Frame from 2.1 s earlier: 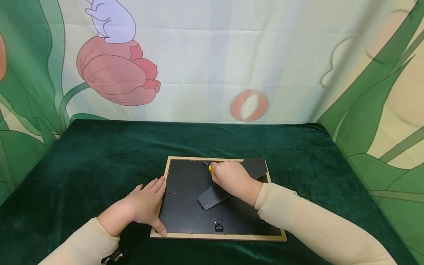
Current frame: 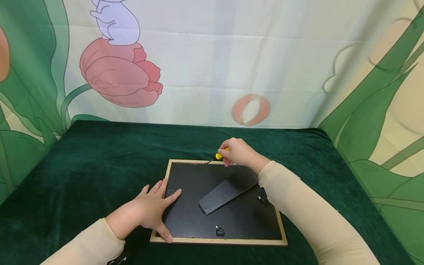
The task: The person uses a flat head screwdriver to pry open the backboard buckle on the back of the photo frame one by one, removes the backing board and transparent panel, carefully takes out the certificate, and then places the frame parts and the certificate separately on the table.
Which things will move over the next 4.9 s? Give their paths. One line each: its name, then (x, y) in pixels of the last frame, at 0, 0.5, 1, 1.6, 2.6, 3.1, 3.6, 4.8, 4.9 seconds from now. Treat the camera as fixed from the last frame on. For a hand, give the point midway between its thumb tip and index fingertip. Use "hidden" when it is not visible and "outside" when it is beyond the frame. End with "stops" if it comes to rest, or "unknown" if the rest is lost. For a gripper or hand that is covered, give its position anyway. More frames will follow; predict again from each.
yellow-handled screwdriver: (219, 155) (221, 155) (229, 155) (258, 165) (277, 170) (253, 180) (252, 182) (256, 181) (258, 181)
right hand: (218, 153) (221, 148) (228, 153) (256, 163) (275, 161) (244, 175) (241, 178) (247, 175) (249, 174)

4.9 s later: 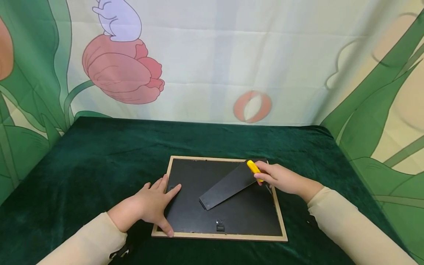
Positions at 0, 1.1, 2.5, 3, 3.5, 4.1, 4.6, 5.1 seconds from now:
yellow-handled screwdriver: (259, 177) (277, 173) (250, 171) (267, 169) (275, 166) (283, 157) (295, 179) (302, 198)
right hand: (250, 171) (269, 166) (244, 173) (259, 166) (269, 162) (274, 153) (283, 168) (289, 185)

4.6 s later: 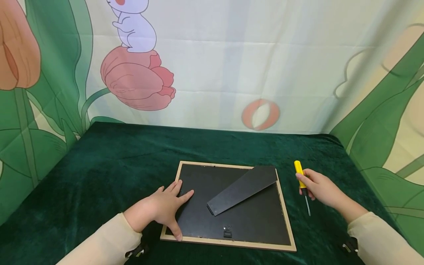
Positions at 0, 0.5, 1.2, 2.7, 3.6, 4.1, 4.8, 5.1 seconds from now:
yellow-handled screwdriver: (303, 186) (311, 206) (313, 230) (328, 240) stops
black backing board with stand: (229, 202) (229, 202) (229, 202) (229, 200) (216, 205) (215, 205) (213, 192) (218, 181)
right hand: (291, 175) (297, 193) (295, 205) (276, 208) (273, 209) (267, 205) (266, 194) (272, 187)

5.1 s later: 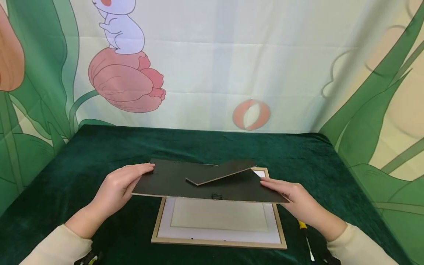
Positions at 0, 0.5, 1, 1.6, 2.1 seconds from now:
black backing board with stand: (209, 182) (204, 188) (203, 193) (196, 195) (169, 185)
left hand: (155, 169) (149, 170) (149, 180) (142, 184) (122, 183)
right hand: (262, 186) (261, 182) (259, 180) (258, 178) (263, 201)

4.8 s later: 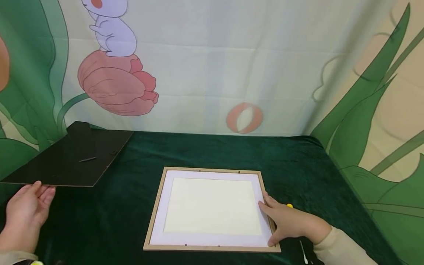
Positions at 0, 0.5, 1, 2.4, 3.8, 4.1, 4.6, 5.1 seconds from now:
black backing board with stand: (74, 156) (74, 161) (75, 162) (76, 165) stops
white rectangular mat border: (212, 206) (212, 206) (212, 206) (212, 206) (211, 206) (212, 204) (220, 200) (233, 196)
left hand: (54, 175) (52, 181) (46, 183) (163, 216) (165, 216) (161, 214) (164, 219) (164, 221)
right hand: (257, 214) (257, 215) (258, 214) (241, 231) (241, 231) (242, 230) (247, 229) (256, 224)

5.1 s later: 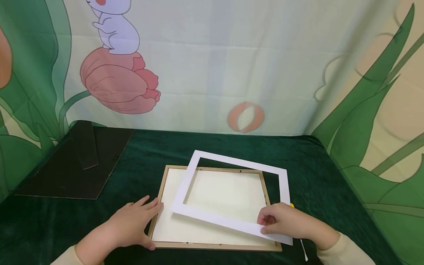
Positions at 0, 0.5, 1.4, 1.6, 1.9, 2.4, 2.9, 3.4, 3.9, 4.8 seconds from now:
white rectangular mat border: (235, 194) (257, 189) (299, 176) (307, 175) (313, 175) (311, 175) (316, 170) (312, 171) stops
right hand: (257, 222) (269, 217) (291, 201) (293, 197) (294, 194) (289, 188) (286, 184) (287, 184) (287, 185) (279, 184)

